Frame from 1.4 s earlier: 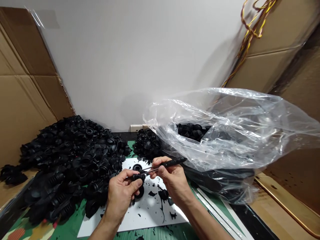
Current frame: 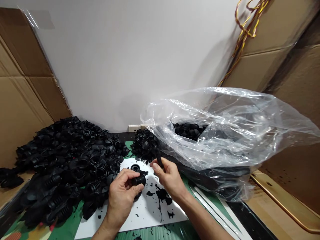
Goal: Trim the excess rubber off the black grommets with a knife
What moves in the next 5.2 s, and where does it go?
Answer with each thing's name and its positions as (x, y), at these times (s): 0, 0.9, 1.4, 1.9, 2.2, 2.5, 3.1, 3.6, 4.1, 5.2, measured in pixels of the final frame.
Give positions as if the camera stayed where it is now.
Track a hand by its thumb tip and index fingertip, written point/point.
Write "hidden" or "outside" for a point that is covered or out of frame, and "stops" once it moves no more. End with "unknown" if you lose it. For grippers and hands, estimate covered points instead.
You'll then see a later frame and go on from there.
black-handled trimming knife: (160, 163) (190, 145) (168, 159) (164, 167) (164, 165) (162, 168) (168, 159) (149, 173) (153, 173) (169, 159)
black rubber grommet: (135, 169) (135, 169) (140, 176) (137, 173) (137, 172) (138, 173) (137, 173) (135, 170) (142, 184) (140, 177)
left hand: (142, 183)/(141, 177) (141, 186)/(138, 192) (139, 172)/(137, 180) (141, 174)/(137, 179) (141, 174)/(138, 177) (142, 175)/(137, 183) (139, 173)/(138, 175) (137, 173)/(137, 173) (149, 187)/(147, 176) (144, 184)/(138, 173)
right hand: (152, 163)/(153, 168) (175, 142)/(173, 144) (163, 155)/(154, 163) (153, 165)/(149, 165) (151, 165)/(148, 165) (147, 170)/(146, 172) (157, 160)/(157, 165) (144, 173)/(143, 177) (147, 172)/(148, 181) (157, 158)/(154, 158)

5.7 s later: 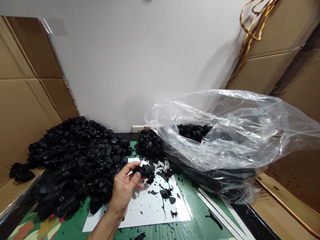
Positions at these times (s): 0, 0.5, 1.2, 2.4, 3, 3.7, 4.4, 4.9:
left hand: (143, 173)/(140, 164) (135, 166)/(137, 173) (145, 174)/(139, 173) (141, 167)/(145, 174) (150, 177)/(149, 191) (137, 165)/(142, 165) (145, 176)/(141, 167) (143, 175)/(140, 171)

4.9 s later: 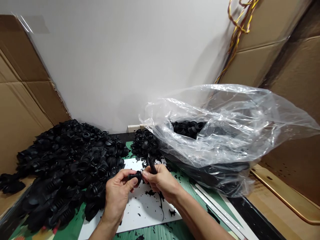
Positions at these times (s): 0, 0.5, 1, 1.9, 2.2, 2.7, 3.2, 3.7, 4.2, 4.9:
black-handled trimming knife: (153, 166) (153, 166) (154, 167) (172, 154) (167, 153) (145, 169) (150, 164) (146, 170) (149, 166) (151, 163)
black rubber grommet: (135, 177) (136, 179) (135, 179) (139, 185) (137, 181) (134, 178) (139, 177) (135, 176) (137, 176) (138, 178)
left hand: (139, 177)/(136, 173) (139, 180)/(137, 176) (140, 182)/(139, 177) (143, 185)/(142, 182) (141, 183)/(139, 178) (140, 181)/(136, 175) (141, 178)/(138, 172) (134, 171)/(137, 178) (140, 180)/(137, 169) (139, 178)/(137, 173)

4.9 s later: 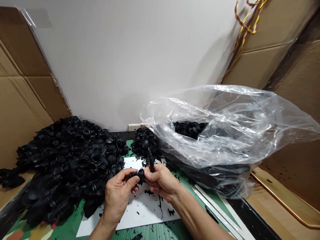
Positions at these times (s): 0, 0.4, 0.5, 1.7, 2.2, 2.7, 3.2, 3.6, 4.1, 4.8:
black-handled trimming knife: (151, 162) (152, 162) (156, 159) (156, 167) (168, 151) (165, 154) (145, 166) (188, 124) (172, 151) (175, 155)
black rubber grommet: (138, 176) (137, 178) (136, 179) (136, 182) (138, 179) (139, 177) (134, 175) (173, 125) hidden hidden
black rubber grommet: (151, 178) (151, 178) (151, 178) (151, 178) (151, 178) (151, 178) (151, 178) (151, 178) (151, 178) (142, 173)
left hand: (138, 176)/(136, 171) (139, 178)/(138, 176) (139, 178)/(139, 176) (141, 179)/(142, 181) (140, 179)/(139, 176) (140, 178)/(138, 174) (140, 176)/(135, 168) (136, 172)/(132, 168) (152, 184)/(156, 185) (139, 170)/(136, 174)
right hand: (141, 173)/(151, 175) (143, 167)/(146, 170) (147, 163)/(147, 165) (144, 169)/(143, 173) (161, 149)/(159, 158) (161, 151)/(159, 162) (141, 171)/(141, 173) (180, 124)/(177, 128) (170, 153)/(168, 158) (166, 152)/(163, 160)

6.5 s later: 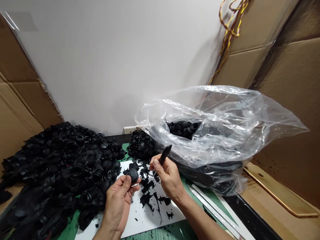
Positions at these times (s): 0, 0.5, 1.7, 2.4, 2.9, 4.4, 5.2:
black-handled trimming knife: (163, 157) (150, 175) (150, 163) (152, 168) (147, 180) (143, 179) (163, 160)
black rubber grommet: (133, 175) (135, 175) (138, 165) (134, 179) (136, 185) (132, 178) (134, 180)
left hand: (134, 174)/(133, 177) (137, 177)/(140, 176) (133, 172)/(131, 168) (139, 182)/(132, 172) (143, 185)/(141, 179) (129, 172)/(131, 182) (139, 181)/(133, 173)
right hand: (153, 159)/(152, 166) (144, 171)/(145, 180) (148, 169)/(143, 168) (147, 172)/(141, 174) (144, 177)/(143, 183) (138, 182)/(137, 178) (151, 160)/(149, 160)

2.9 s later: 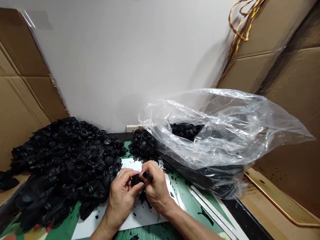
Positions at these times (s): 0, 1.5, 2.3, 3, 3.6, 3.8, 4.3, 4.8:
black-handled trimming knife: (147, 177) (143, 175) (164, 158) (146, 174) (150, 167) (160, 155) (160, 159) (157, 159)
black rubber grommet: (137, 180) (132, 173) (134, 175) (135, 176) (142, 179) (152, 192) (136, 173) (143, 187)
left hand: (142, 181)/(141, 176) (131, 167)/(132, 177) (139, 176)/(133, 169) (142, 180)/(138, 170) (138, 182)/(147, 180) (146, 192)/(154, 191) (140, 177)/(138, 167) (146, 187)/(146, 181)
right hand: (144, 173)/(143, 179) (138, 177)/(137, 173) (152, 158)/(150, 158) (143, 174)/(141, 179) (143, 170)/(147, 175) (153, 160)/(155, 166) (152, 158)/(150, 157) (154, 157)/(156, 163)

